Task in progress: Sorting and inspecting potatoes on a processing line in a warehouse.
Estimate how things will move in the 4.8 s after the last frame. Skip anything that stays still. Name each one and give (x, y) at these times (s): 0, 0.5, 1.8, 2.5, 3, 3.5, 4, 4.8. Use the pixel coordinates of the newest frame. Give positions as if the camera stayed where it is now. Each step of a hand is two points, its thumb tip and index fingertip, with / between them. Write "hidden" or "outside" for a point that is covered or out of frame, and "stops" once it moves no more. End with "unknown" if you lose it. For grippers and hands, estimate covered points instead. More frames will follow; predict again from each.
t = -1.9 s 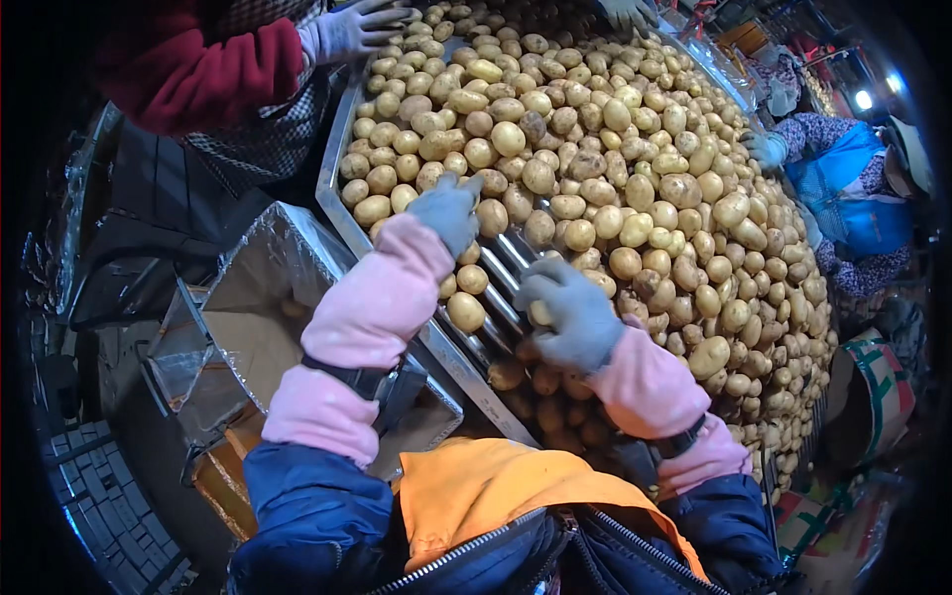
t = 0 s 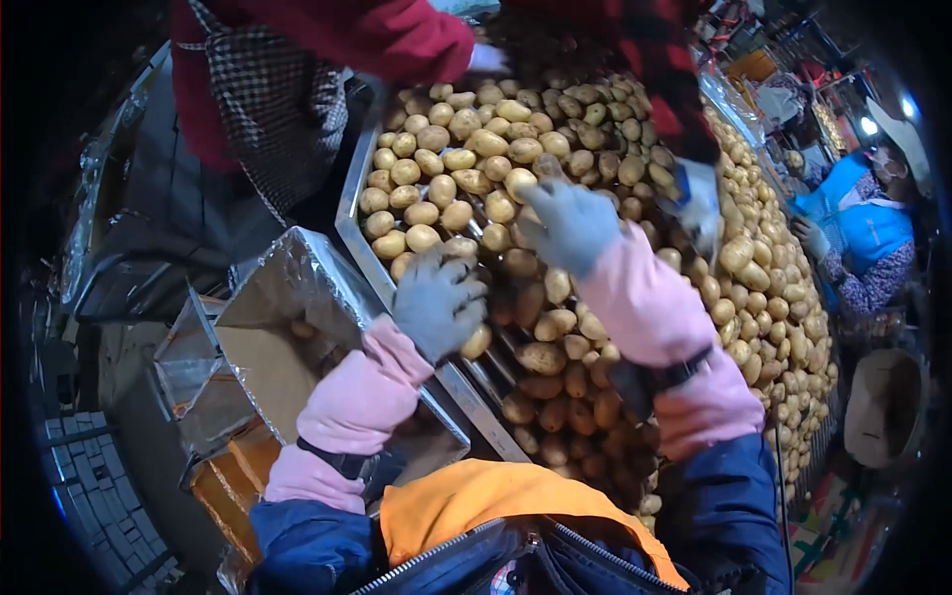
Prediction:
oval yellow potato: (522, 186) (461, 247) hidden hidden hidden hidden hidden hidden
pair of large potatoes: hidden hidden hidden (573, 290) (645, 229) (655, 300) (428, 413) hidden
left hand: (485, 313)/(488, 297) (497, 341)/(493, 311) (522, 351)/(515, 336) (550, 394)/(557, 379) (554, 391)/(563, 374) (547, 398)/(556, 377) (549, 463)/(553, 440) (494, 330)/(511, 283)
right hand: (532, 235)/(526, 207) (452, 280)/(451, 226) (515, 403)/(544, 327) (563, 328)/(574, 272) (646, 260)/(646, 214) (679, 272)/(640, 246) (416, 417)/(404, 347) (587, 450)/(598, 409)

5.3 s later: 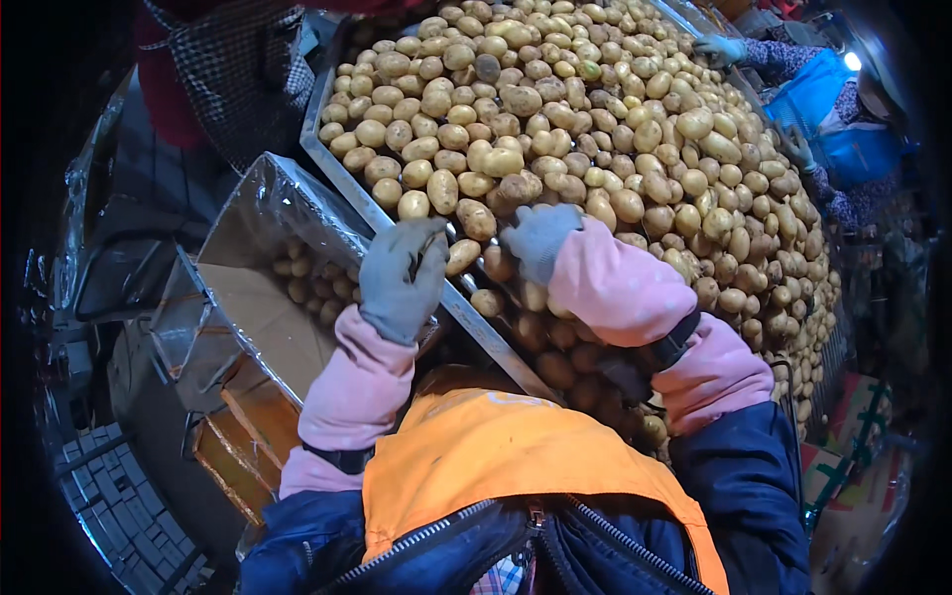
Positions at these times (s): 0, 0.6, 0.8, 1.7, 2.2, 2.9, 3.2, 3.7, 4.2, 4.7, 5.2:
pair of yellow potatoes: hidden hidden hidden hidden (518, 207) hidden hidden hidden hidden (517, 305) hidden
pair of brownish potatoes: hidden hidden hidden hidden (641, 290) (672, 421) (674, 416) (679, 406) (684, 395) (655, 369) hidden
left hand: (442, 250)/(442, 228) (459, 303)/(466, 280) (450, 293)/(456, 269) (513, 286)/(550, 253) (533, 233)/(529, 204) (545, 388)/(547, 369) (538, 364)/(539, 349) (549, 364)/(549, 338) (549, 382)/(564, 357) (511, 327)/(526, 284) (284, 310)/(282, 280)
right hand: (531, 267)/(522, 244) (496, 235)/(479, 201) (493, 251)/(474, 231) (626, 396)/(623, 366) (643, 310)/(643, 277) (670, 397)/(662, 405) (602, 434)/(603, 397) (610, 420)/(594, 390) (686, 425)/(671, 351) (658, 394)/(631, 323) (500, 304)/(503, 248)

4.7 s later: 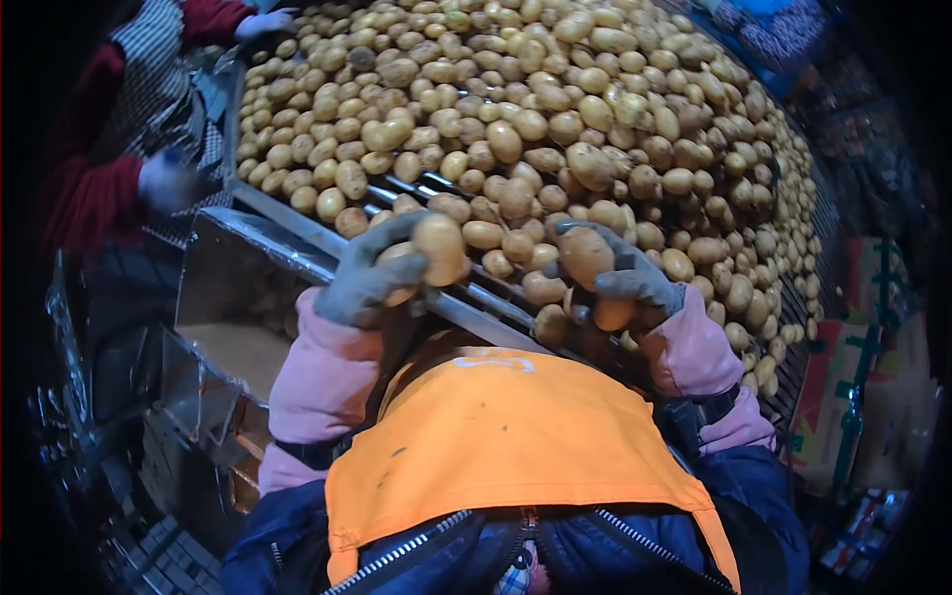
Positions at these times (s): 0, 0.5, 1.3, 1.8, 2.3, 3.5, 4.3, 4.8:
handful of small potatoes: hidden hidden hidden hidden (498, 195) hidden (530, 247) (549, 230)
left hand: (418, 277)/(435, 235) (249, 341)/(242, 317) (496, 244)/(496, 185) (502, 247)/(506, 191) (488, 223)/(502, 188) (537, 284)/(553, 265) (537, 259)/(538, 237) (557, 244)/(557, 229)
right hand: (601, 294)/(556, 235) (415, 262)/(402, 210) (523, 235)/(531, 213) (534, 252)/(543, 220) (526, 260)/(530, 229) (638, 299)/(637, 278) (637, 298)/(633, 292) (604, 313)/(603, 280)

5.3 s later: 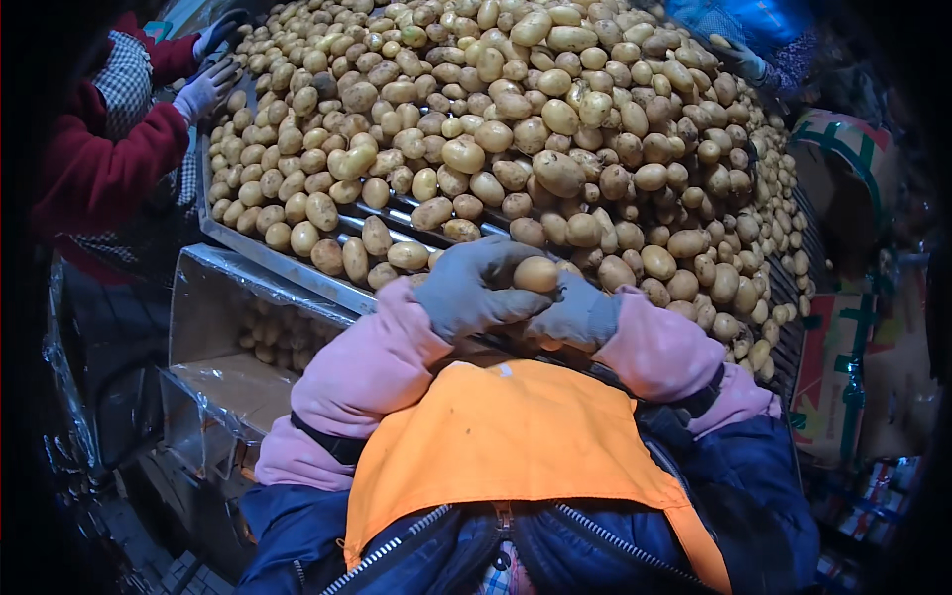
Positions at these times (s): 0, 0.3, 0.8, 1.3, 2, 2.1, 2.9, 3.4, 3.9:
handful of small potatoes: (534, 274) (476, 245) (482, 259) (417, 255) (178, 437) (164, 439) hidden hidden hidden
left hand: (540, 295)/(541, 264) (481, 237)/(501, 247) (446, 230)/(499, 225) (379, 243)/(431, 211) (167, 461)/(168, 439) (154, 462)/(154, 443) (402, 265)/(384, 239) (379, 234)/(381, 192) (411, 277)/(407, 256)
right hand: (519, 332)/(508, 321) (511, 287)/(500, 273) (524, 227)/(524, 202) (474, 265)/(455, 199) (408, 273)/(398, 236) (406, 279)/(393, 235) (503, 273)/(490, 239) (451, 194)/(425, 161) (432, 200)/(416, 186)

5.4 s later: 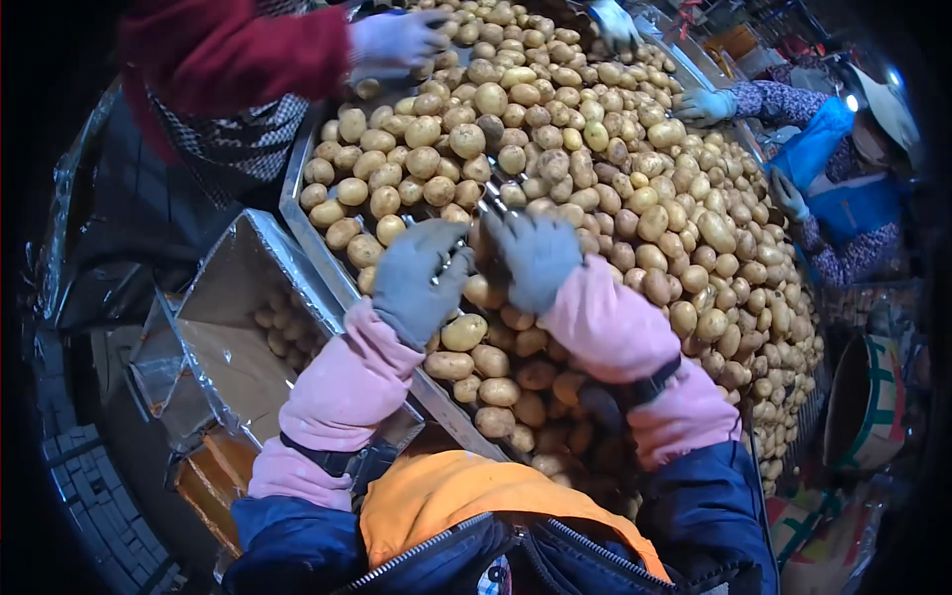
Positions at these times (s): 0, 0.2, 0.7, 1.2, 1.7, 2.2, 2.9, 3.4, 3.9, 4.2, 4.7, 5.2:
round tan potato: hidden hidden hidden (543, 233) (515, 332) (445, 321) hidden hidden hidden hidden hidden hidden
handful of three yellow potatoes: hidden hidden hidden hidden hidden hidden (331, 318) (389, 392) (401, 372) (399, 390) (371, 396) (456, 344)
left hand: (476, 270)/(476, 244) (464, 294)/(462, 263) (474, 312)/(472, 284) (462, 292)/(461, 265) (318, 329)/(381, 314) (424, 363)/(418, 314) (344, 336)/(348, 297) (385, 367)/(410, 346) (420, 384)/(410, 337) (397, 389)/(423, 356) (306, 379)/(379, 350) (434, 344)/(463, 315)
right hand: (512, 268)/(501, 214) (568, 289)/(574, 244) (569, 215)/(563, 206) (533, 258)/(541, 219) (477, 290)/(453, 267) (523, 309)/(467, 295) (524, 293)/(500, 263) (470, 274)/(468, 249) (426, 305)/(421, 282) (427, 303)/(433, 275) (421, 423)/(395, 355) (521, 398)/(519, 333)

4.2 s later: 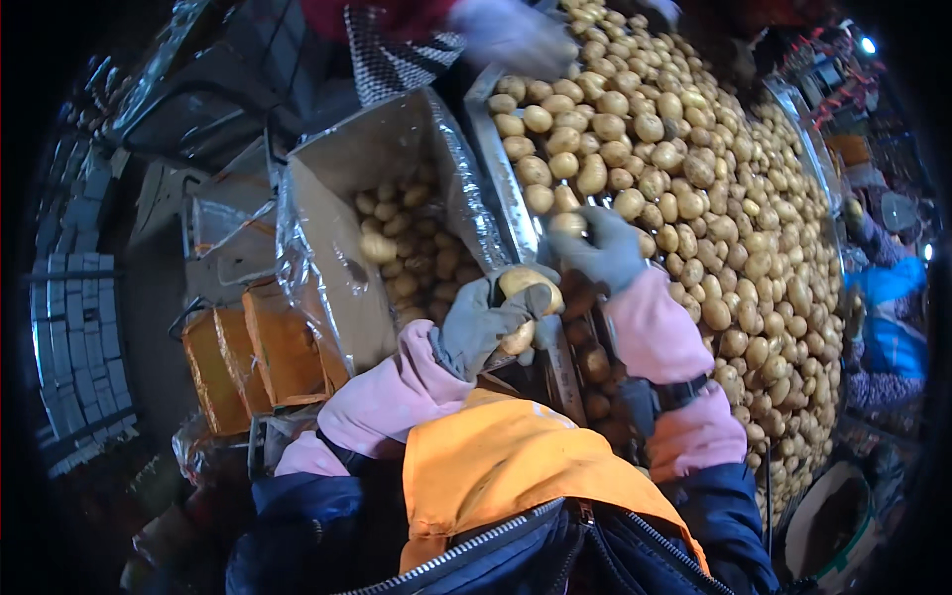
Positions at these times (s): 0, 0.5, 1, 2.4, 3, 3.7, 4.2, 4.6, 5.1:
handful of three yellow potatoes: (525, 303) (495, 299) (602, 279) hidden hidden hidden hidden hidden hidden
blemished potato: hidden hidden hidden (576, 282) (580, 245) hidden hidden hidden hidden
left hand: (534, 298)/(555, 283) (436, 257)/(522, 259) (589, 269)/(614, 257) (515, 248)/(571, 267) (484, 230)/(558, 251) (292, 458)/(281, 453) (573, 302)/(574, 239) (593, 321)/(606, 295) (590, 210)/(587, 145)
right hand: (563, 242)/(571, 222) (532, 343)/(537, 269) (630, 353)/(641, 298) (579, 287)/(567, 266) (628, 232)/(564, 234) (614, 326)/(614, 292) (621, 339)/(648, 291) (573, 260)/(586, 207) (625, 167)/(635, 133)

